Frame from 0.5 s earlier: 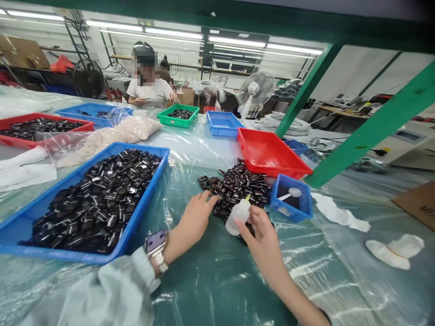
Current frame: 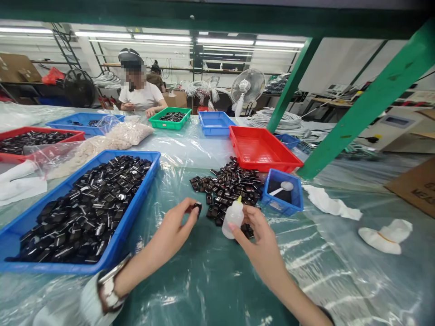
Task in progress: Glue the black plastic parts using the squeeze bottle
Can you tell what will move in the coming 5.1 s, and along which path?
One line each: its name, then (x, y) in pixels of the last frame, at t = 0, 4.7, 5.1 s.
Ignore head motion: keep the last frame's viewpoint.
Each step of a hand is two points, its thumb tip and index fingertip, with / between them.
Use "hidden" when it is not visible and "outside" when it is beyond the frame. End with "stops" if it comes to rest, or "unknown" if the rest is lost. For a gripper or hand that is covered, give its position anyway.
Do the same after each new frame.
translucent squeeze bottle with yellow nozzle: (233, 218) (213, 250) (228, 250)
black plastic part: (196, 209) (178, 255) (173, 245)
left hand: (199, 207)/(202, 212) (174, 257)/(189, 244) (170, 247)/(182, 233)
right hand: (232, 221)/(235, 210) (216, 266)/(207, 233) (222, 258)/(218, 235)

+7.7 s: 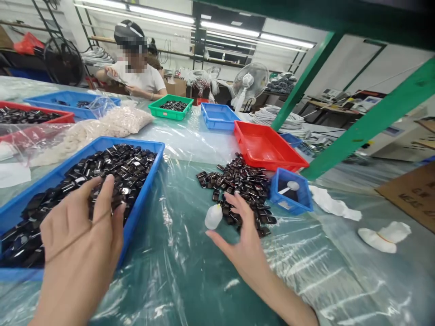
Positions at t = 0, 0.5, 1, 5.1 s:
translucent squeeze bottle with yellow nozzle: (213, 216) (254, 214) (263, 226) hidden
black plastic part: hidden hidden (212, 211) (197, 263)
left hand: (129, 212)/(128, 184) (217, 204)/(215, 197) (218, 213)/(218, 216) (195, 270)/(205, 249)
right hand: (213, 230)/(227, 200) (254, 206)/(250, 199) (257, 223)/(253, 216) unknown

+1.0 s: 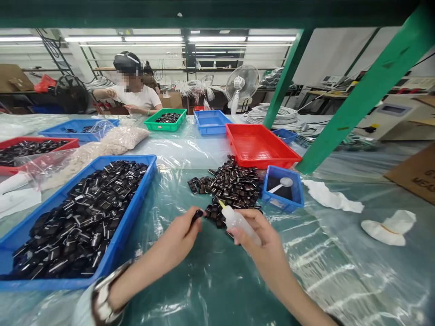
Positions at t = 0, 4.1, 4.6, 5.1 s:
translucent squeeze bottle with yellow nozzle: (240, 226) hidden hidden (204, 243)
black plastic part: (197, 216) (176, 267) (175, 267) (169, 255)
left hand: (203, 217)/(204, 220) (173, 273)/(186, 253) (173, 274)/(185, 254) (166, 260)/(178, 242)

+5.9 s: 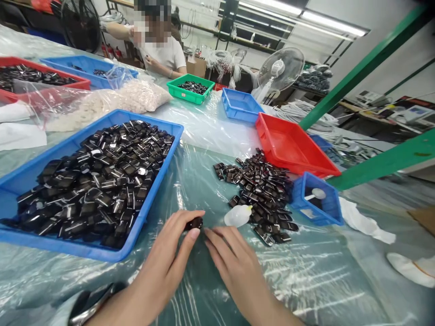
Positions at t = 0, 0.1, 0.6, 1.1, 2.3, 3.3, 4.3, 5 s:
translucent squeeze bottle with yellow nozzle: (238, 216) (238, 216) (238, 216) (238, 216) (288, 216) (281, 254) (271, 267) (270, 263)
black plastic part: (194, 224) (196, 227) (209, 248) (212, 254) hidden hidden hidden hidden
black plastic part: hidden hidden hidden hidden hidden (211, 229) (216, 251) (218, 259)
left hand: (195, 227)/(204, 214) (196, 230)/(207, 217) (207, 255)/(220, 238) (209, 260)/(220, 242) (226, 216)/(229, 207) (214, 230)/(221, 231) (219, 258)/(232, 243) (224, 269)/(233, 246)
right hand: (215, 241)/(203, 235) (211, 234)/(201, 229) (224, 245)/(222, 251) (224, 253)/(224, 257) (278, 212)/(278, 202) (261, 259)/(260, 238) (253, 280)/(253, 247) (257, 283)/(253, 245)

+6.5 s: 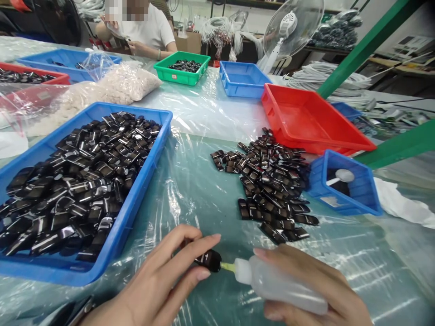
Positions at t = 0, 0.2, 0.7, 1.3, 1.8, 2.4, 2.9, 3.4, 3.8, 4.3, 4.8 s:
translucent squeeze bottle with yellow nozzle: (279, 283) (279, 283) (278, 282) (280, 268) (235, 219) (237, 218) stops
black plastic part: (209, 261) (210, 261) (210, 262) (195, 235) (185, 225) (191, 239) (206, 274) (208, 305) (208, 290) (211, 313) hidden
left hand: (201, 265)/(220, 240) (200, 267)/(221, 239) (201, 268)/(220, 241) (191, 239)/(205, 219) (186, 229)/(197, 214) (190, 244)/(204, 228) (203, 281)/(221, 261) (212, 323)/(233, 291) (201, 295)/(221, 274) outside/(234, 302) (143, 224)/(150, 195)
right hand: (263, 298)/(256, 254) (263, 298)/(255, 254) (267, 295)/(258, 251) (268, 271)/(262, 240) (233, 228)/(240, 210) (216, 250)/(202, 255) (225, 266)/(222, 276) (227, 284)/(218, 283) (232, 290)/(225, 289) (228, 314)/(221, 289) (238, 229)/(252, 203)

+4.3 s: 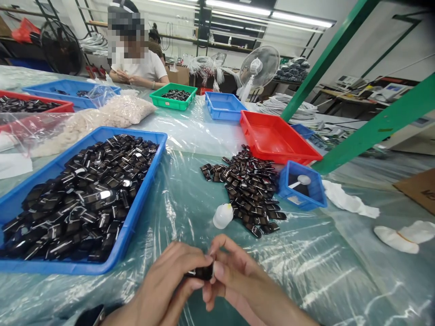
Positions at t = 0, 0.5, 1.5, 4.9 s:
translucent squeeze bottle with yellow nozzle: (223, 216) (224, 213) (265, 213) (255, 251)
black plastic part: hidden hidden (229, 204) (205, 246)
left hand: (202, 281)/(218, 262) (152, 218)/(157, 196) (239, 210)/(237, 202) (200, 251)/(212, 233)
right hand: (213, 265)/(210, 261) (223, 223)/(233, 202) (262, 214)/(260, 202) (251, 264)/(244, 233)

